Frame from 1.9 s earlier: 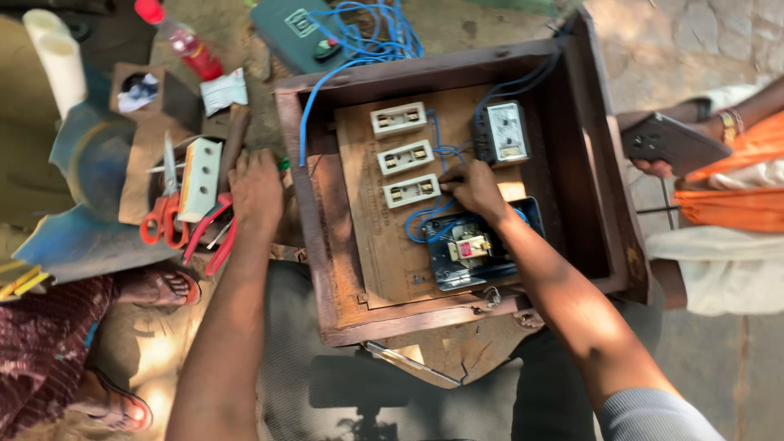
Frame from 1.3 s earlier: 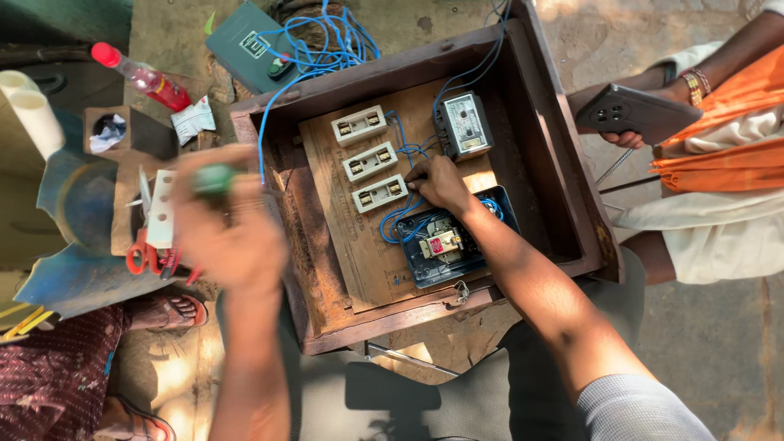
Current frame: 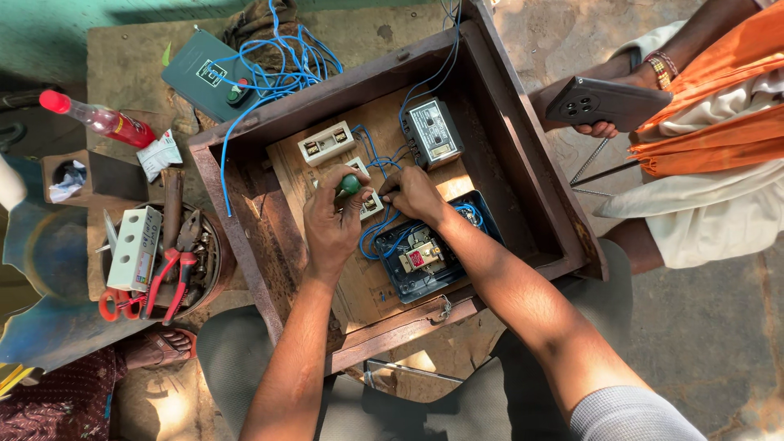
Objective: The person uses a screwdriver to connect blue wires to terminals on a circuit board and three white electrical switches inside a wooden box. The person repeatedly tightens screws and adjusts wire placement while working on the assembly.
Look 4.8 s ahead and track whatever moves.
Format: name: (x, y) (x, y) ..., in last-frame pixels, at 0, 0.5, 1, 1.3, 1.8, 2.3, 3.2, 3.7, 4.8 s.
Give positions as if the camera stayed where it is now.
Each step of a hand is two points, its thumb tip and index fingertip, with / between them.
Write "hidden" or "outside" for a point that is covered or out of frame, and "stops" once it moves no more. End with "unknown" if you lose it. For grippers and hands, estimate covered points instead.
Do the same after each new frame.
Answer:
green-handled screwdriver: (350, 187) (353, 188) (351, 186) (349, 184) (350, 179) (345, 183) (347, 191) (350, 187) (349, 207)
left hand: (372, 191)/(359, 170) (372, 193)/(360, 168) (371, 190)/(358, 167) (354, 183)/(348, 157) (349, 171)/(340, 150) (313, 175)/(330, 173) (328, 170)/(349, 180) (318, 165)/(342, 168) (340, 187)/(348, 208)

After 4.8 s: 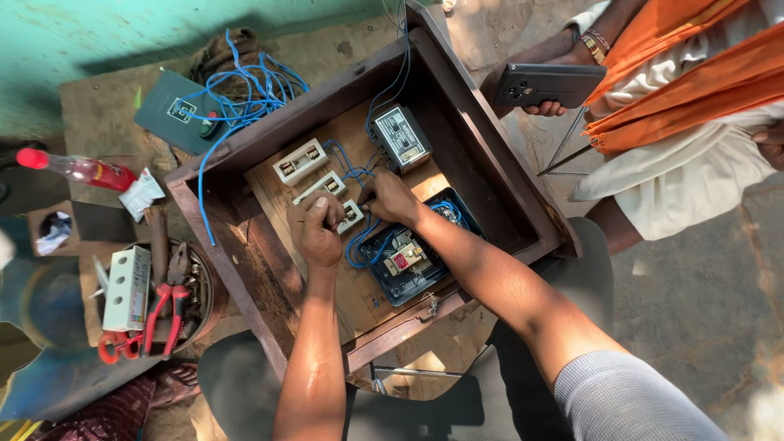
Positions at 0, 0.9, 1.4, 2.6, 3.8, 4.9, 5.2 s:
green-handled screwdriver: (331, 220) (343, 203) (344, 201) (329, 186) (338, 205) (327, 207) (330, 193)
short blue wire: (355, 243) (357, 243) (357, 242) (355, 244) (368, 234) (368, 231) (361, 230)
left hand: (319, 203)/(330, 222) (336, 175)/(347, 197) (338, 176)/(347, 197) (338, 177)/(349, 171) (333, 183)/(340, 178) (298, 189)/(322, 196) (306, 180)/(320, 174)
right hand: (365, 205)/(361, 200) (357, 210)/(352, 201) (357, 209)/(352, 201) (349, 217)/(338, 190) (368, 210)/(364, 197) stops

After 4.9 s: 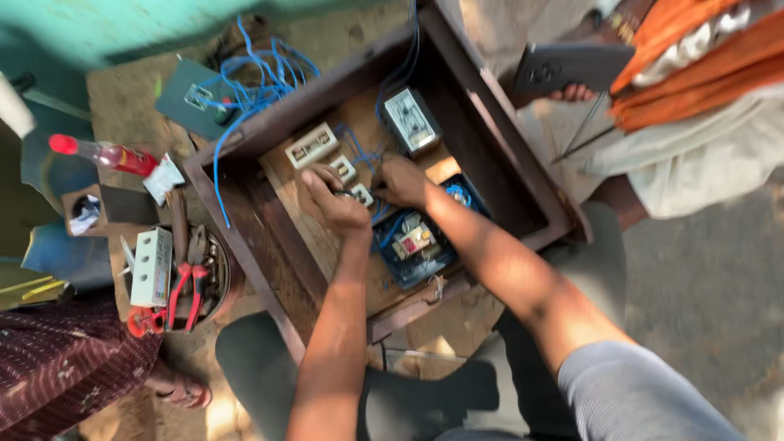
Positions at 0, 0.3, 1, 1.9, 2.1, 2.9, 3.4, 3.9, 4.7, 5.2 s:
green-handled screwdriver: (338, 191) (341, 177) (348, 192) (350, 193) (351, 193) (355, 196) (352, 195) (350, 194) (337, 189) (336, 187)
short blue wire: (380, 217) (373, 216) (377, 223) (367, 228) (368, 228) (369, 228) (370, 230) (368, 228) (379, 220) (370, 223)
left hand: (310, 174)/(334, 181) (318, 164)/(331, 159) (325, 176)/(348, 182) (344, 166)/(353, 190) (348, 167)/(354, 191) (351, 163)/(360, 191) (368, 171)/(375, 180) (345, 158)/(351, 183) (304, 176)/(332, 174) (319, 166)/(334, 186)
right hand: (377, 195)/(374, 188) (376, 194)/(372, 188) (383, 198)/(378, 192) (365, 203)/(357, 194) (366, 203)/(361, 195) (368, 201)/(365, 196) (375, 196)/(378, 193) (362, 198)/(357, 188) (383, 195)/(379, 184) (380, 191)/(375, 184)

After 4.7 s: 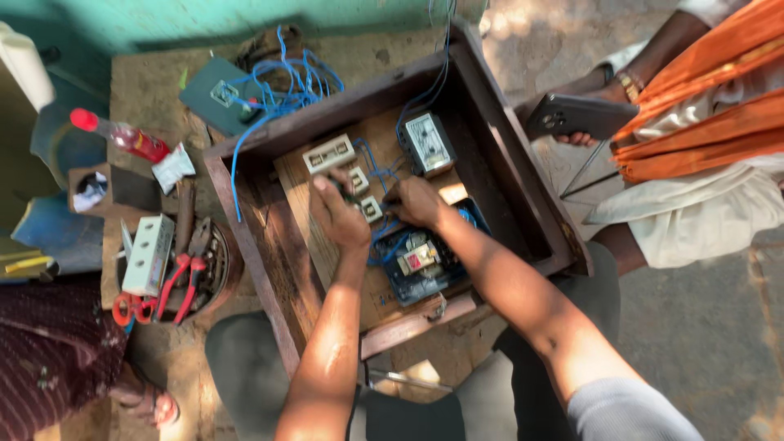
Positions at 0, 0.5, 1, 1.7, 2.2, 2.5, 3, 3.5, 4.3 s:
green-handled screwdriver: (349, 198) (352, 198) (363, 189) (351, 177) (358, 180) (363, 177) (367, 175) (373, 189) (60, 287)
left hand: (319, 181)/(345, 183) (335, 174)/(345, 195) (339, 176)/(353, 170) (353, 175)/(354, 165) (356, 178)/(359, 170) (350, 177)/(353, 170) (350, 179)/(352, 173) (352, 181)/(363, 185) (15, 335)/(74, 304)

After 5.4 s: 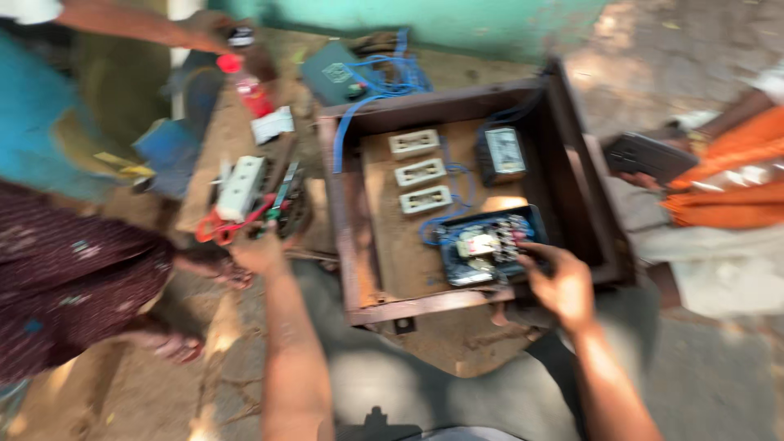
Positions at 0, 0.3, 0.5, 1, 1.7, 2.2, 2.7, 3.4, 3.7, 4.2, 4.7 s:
green-handled screwdriver: (281, 196) (327, 210) stops
left hand: (273, 219)/(260, 224) (273, 222)/(263, 208) (272, 224)/(264, 212) (274, 222)/(264, 216) (305, 219)/(298, 210) (291, 195)/(286, 199) (426, 224)/(424, 218) (409, 227)/(410, 227) (413, 234)/(411, 233) (411, 236)/(413, 234) (407, 234)/(407, 238)
right hand: (520, 257)/(524, 241) (506, 253)/(510, 244) (505, 252)/(507, 244) (507, 255)/(508, 246) (506, 251)/(506, 242) (510, 255)/(507, 243) (512, 261)/(508, 250) (487, 207)/(480, 200) (472, 204)/(465, 210) (461, 183)/(459, 188) (442, 204)/(459, 199)

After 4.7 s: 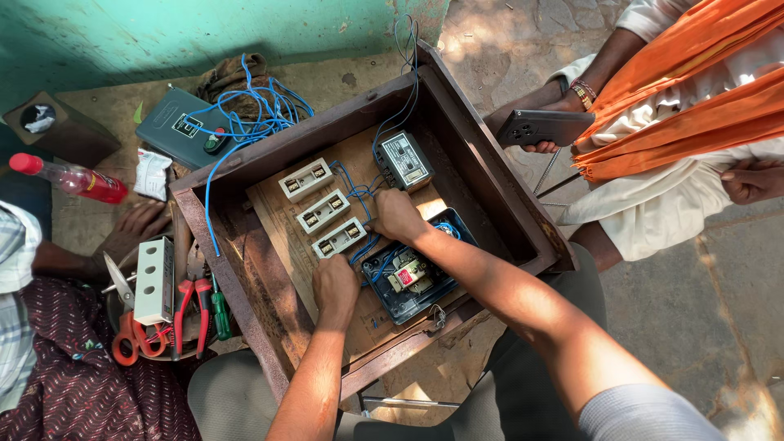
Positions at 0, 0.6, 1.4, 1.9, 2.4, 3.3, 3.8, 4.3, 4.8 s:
short blue wire: (361, 249) (361, 251) (362, 252) (381, 233) (375, 231) (379, 225) (383, 219) (385, 221) hidden
left hand: (342, 266)/(344, 269) (347, 269)/(344, 266) (353, 267)/(346, 276) (383, 268)/(390, 260) (378, 267)/(382, 263) (381, 259)/(383, 245) (384, 261)/(390, 240) (384, 263)/(391, 244) (394, 247)/(396, 245)
right hand: (368, 223)/(383, 212) (372, 212)/(384, 206) (413, 236)/(412, 229) (453, 225)/(434, 220) (462, 240)/(451, 232) (450, 231)/(444, 225) (427, 241)/(419, 232) (426, 239)/(424, 230) (435, 222)/(434, 216)

